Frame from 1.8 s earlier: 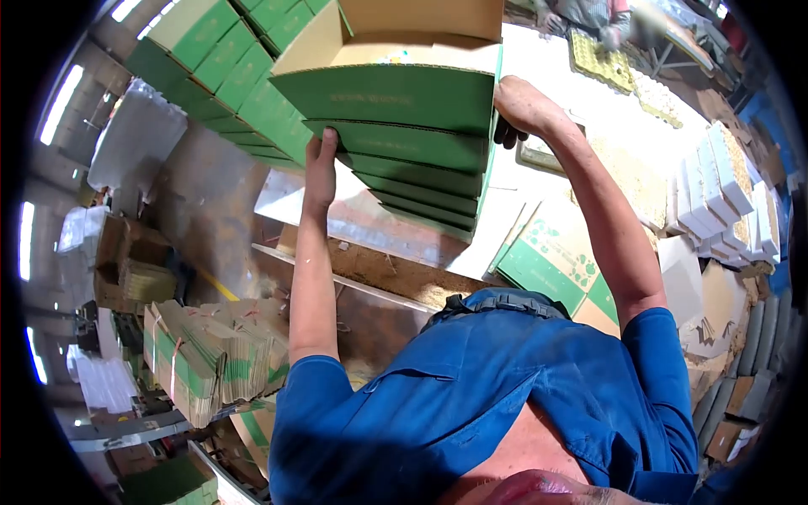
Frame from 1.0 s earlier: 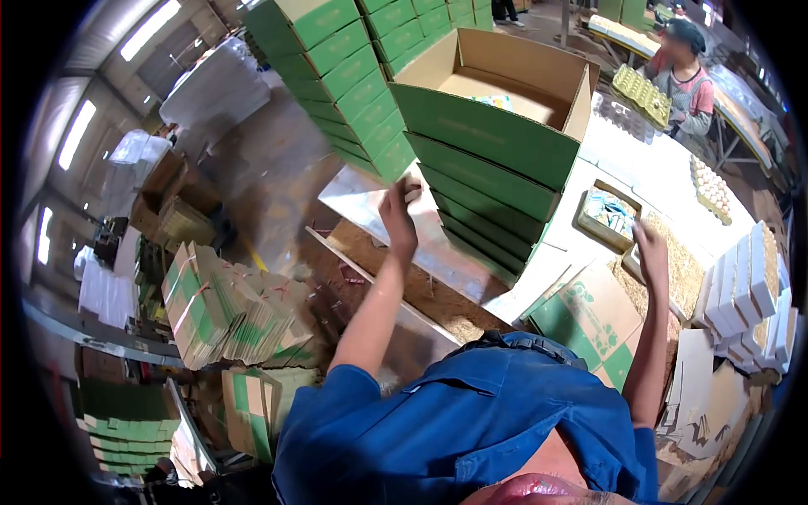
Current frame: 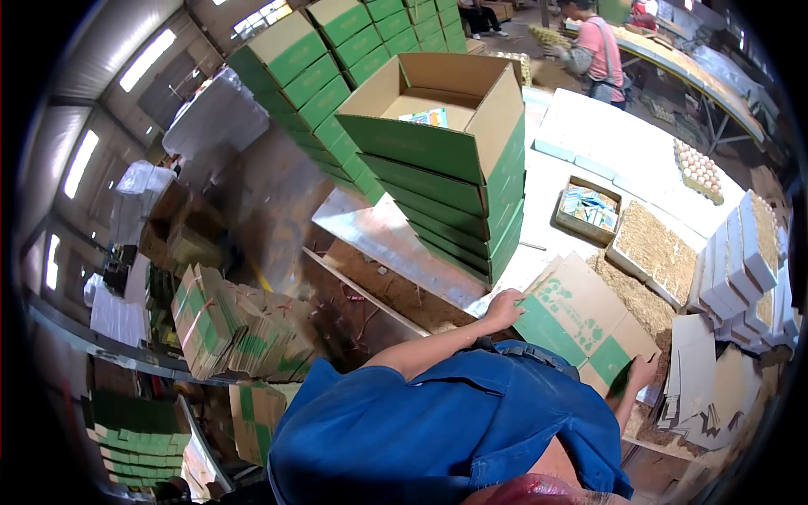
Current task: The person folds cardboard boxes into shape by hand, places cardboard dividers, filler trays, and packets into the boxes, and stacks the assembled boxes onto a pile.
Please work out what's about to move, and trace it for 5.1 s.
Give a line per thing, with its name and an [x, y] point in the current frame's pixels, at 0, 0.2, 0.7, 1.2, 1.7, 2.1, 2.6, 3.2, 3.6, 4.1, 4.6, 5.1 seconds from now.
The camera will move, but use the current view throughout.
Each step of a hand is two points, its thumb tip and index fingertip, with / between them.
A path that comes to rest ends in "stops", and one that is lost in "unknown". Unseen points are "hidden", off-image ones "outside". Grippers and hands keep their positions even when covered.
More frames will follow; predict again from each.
green cardboard box: [583, 323] [589, 315] [600, 322] [598, 339] [613, 339] [610, 305] [602, 298] [601, 311] [603, 313] [589, 331] [588, 310] [591, 306]
left hand: [523, 311]/[525, 297] [519, 307]/[520, 298] [543, 271]/[542, 277] [545, 298]/[545, 298] [552, 312]/[558, 301] [570, 266]/[575, 228] [572, 312]/[573, 283] [568, 293]/[563, 242] [565, 291]/[570, 257] [529, 249]/[526, 261] [532, 265]/[536, 275] [547, 283]/[546, 278]
right hand: [642, 356]/[658, 351] [659, 348]/[676, 344] [697, 336]/[697, 327] [686, 331]/[699, 327] [680, 348]/[690, 321] [651, 306]/[660, 281] [625, 297]/[630, 288] [616, 313]/[614, 303] [587, 373]/[623, 338] [604, 370]/[649, 332] [640, 278]/[636, 309] [653, 275]/[647, 277]

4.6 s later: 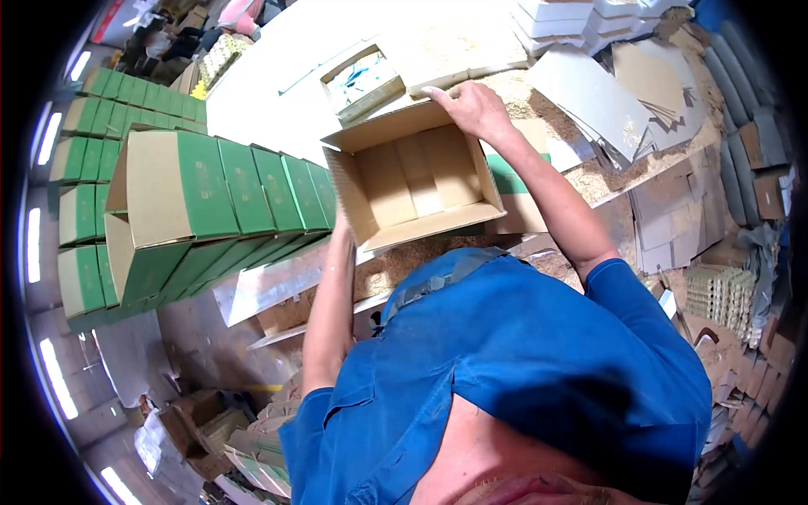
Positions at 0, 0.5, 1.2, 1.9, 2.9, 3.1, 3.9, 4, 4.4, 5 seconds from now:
green cardboard box: [412, 174] [412, 177] [408, 166] [407, 167] [432, 215] [435, 225] [418, 176] [413, 171] stops
white foam tray of husk filler: [457, 50] [457, 50] [446, 50] [461, 26] [401, 162] [404, 171] [419, 174] stops
left hand: [352, 183]/[365, 184] [359, 194]/[362, 186] [357, 190]/[358, 181] [359, 187]/[357, 171] [348, 190]/[354, 186] [347, 193]/[355, 183] [363, 183]/[357, 175] [362, 183]/[331, 168] [420, 202]/[415, 153] [423, 198]/[419, 147]
right hand: [424, 97]/[461, 119] [466, 67]/[464, 73] [450, 58]/[454, 65] [520, 25]/[512, 24] [439, 100]/[448, 107] [442, 109]/[454, 114] [453, 124]/[458, 127] [451, 128]/[452, 127] [443, 129]/[444, 129] [565, 111]/[575, 80]

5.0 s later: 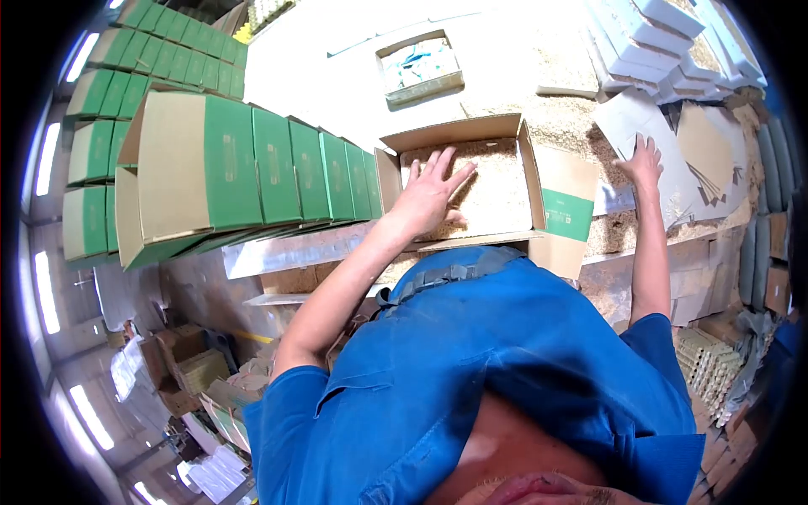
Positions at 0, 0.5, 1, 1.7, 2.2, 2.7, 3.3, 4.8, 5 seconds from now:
cardboard divider sheet: [646, 151] [646, 145] [634, 128] [605, 101] [589, 83] [552, 117] [484, 117] [456, 179] [465, 180]
left hand: [462, 218]/[472, 164] [409, 81]/[391, 80] [393, 81]/[389, 82] [386, 84]/[385, 81] [391, 82]/[386, 84] [400, 75]/[388, 78] [390, 83]/[385, 84] [379, 77]/[381, 77] [373, 89]/[374, 90]
right hand: [621, 160]/[640, 131] [630, 157]/[637, 139] [632, 134]/[634, 124] [619, 119]/[616, 110] [633, 116]/[638, 110] [590, 140]/[591, 135] [515, 137]/[517, 115] [481, 147]/[462, 124] [490, 147]/[478, 129]

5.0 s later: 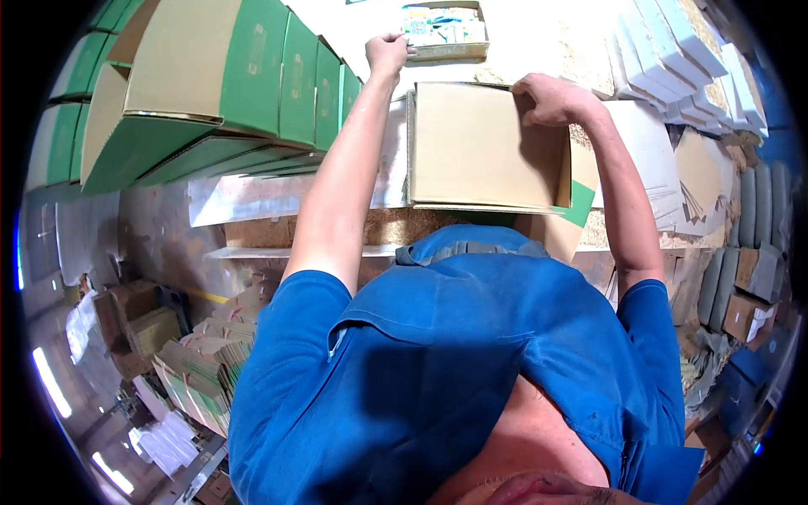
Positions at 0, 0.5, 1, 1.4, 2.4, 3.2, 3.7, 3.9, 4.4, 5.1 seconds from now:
small colorful packet: hidden [426, 39] [473, 84] [490, 138] [482, 157] stops
small colorful packet: hidden hidden [473, 65] [437, 98] [420, 15] [421, 23] hidden hidden hidden hidden
left hand: [406, 36]/[405, 38] [412, 44]/[412, 43] [452, 96]/[455, 91] [436, 103]/[439, 109] [426, 25]/[421, 30] [412, 42]/[397, 33] [402, 130]/[426, 139] [404, 134]/[422, 138] [446, 153]/[414, 126] [436, 149]/[412, 124]
right hand: [530, 116]/[518, 97] [522, 126]/[519, 122] [476, 67]/[475, 75] [483, 130]/[489, 128] [456, 9]/[466, 16] [525, 35]/[520, 34] [463, 168]/[449, 137] [453, 176]/[430, 138] [587, 140]/[590, 123] [523, 159]/[531, 134]

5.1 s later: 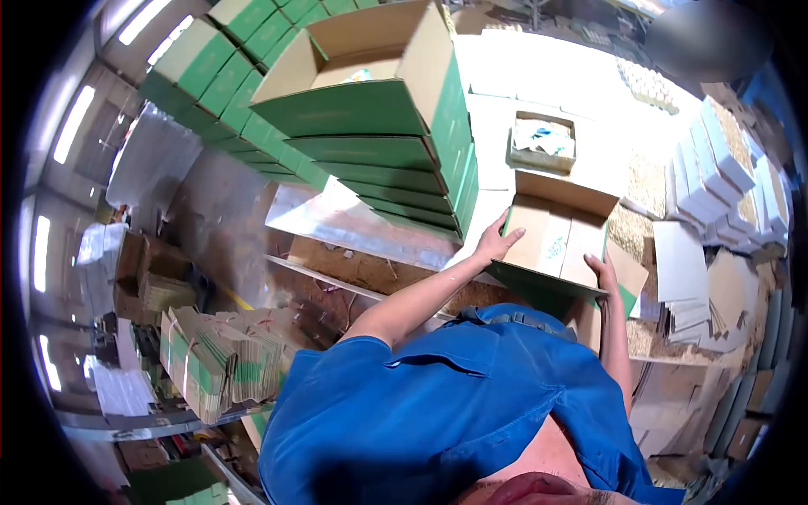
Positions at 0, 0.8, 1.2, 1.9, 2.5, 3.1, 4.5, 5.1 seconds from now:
green cardboard box: [555, 240] [562, 21] [292, 54] [346, 47] [334, 46] [329, 52] [365, 42] [365, 42]
green cardboard box: [600, 290] [600, 290] [600, 290] [600, 290] [600, 290] [600, 290] [578, 270] [595, 250]
small colorful packet: [554, 249] hidden hidden [305, 57] hidden hidden hidden hidden
left hand: [524, 232]/[508, 209] [271, 108]/[280, 110] [271, 118]/[273, 105] [268, 55]/[294, 52] [269, 67]/[291, 60] [268, 75]/[289, 69] [505, 243]/[500, 231] [528, 204]/[530, 206]
right hand: [587, 257]/[595, 240] [654, 61]/[627, 46] [382, 19]/[400, 48] [429, 27]/[441, 66] [406, 22]/[407, 11] [423, 20]/[418, 1] [647, 280]/[666, 275] [676, 255]/[686, 256]

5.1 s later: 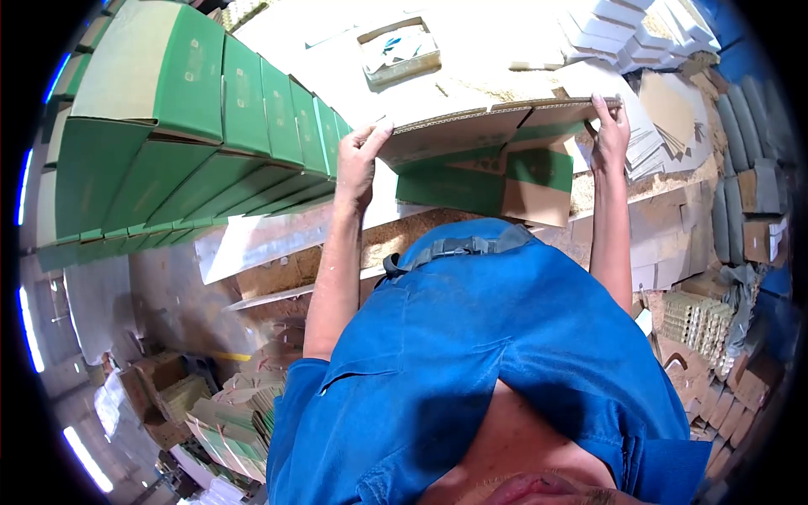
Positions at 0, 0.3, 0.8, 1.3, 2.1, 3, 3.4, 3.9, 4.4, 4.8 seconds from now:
green cardboard box: [492, 133] [494, 137] [520, 112] [505, 123] [468, 133] [490, 152] [464, 141] [471, 132] [467, 128] [467, 127]
left hand: [386, 127]/[394, 127] [406, 137]/[408, 137] [400, 108]/[401, 72] [460, 192]/[446, 136] [445, 145]/[400, 99] [371, 116]/[383, 127] [382, 127]/[390, 132] [420, 145]/[413, 135] stops
right hand: [593, 96]/[606, 93] [596, 94]/[601, 84] [604, 99]/[594, 51] [512, 100]/[533, 83] [512, 135]/[506, 127] [542, 180]/[564, 119] [520, 89]/[530, 93] [539, 49]/[537, 57] [531, 59]/[530, 64] [530, 59]/[529, 66]

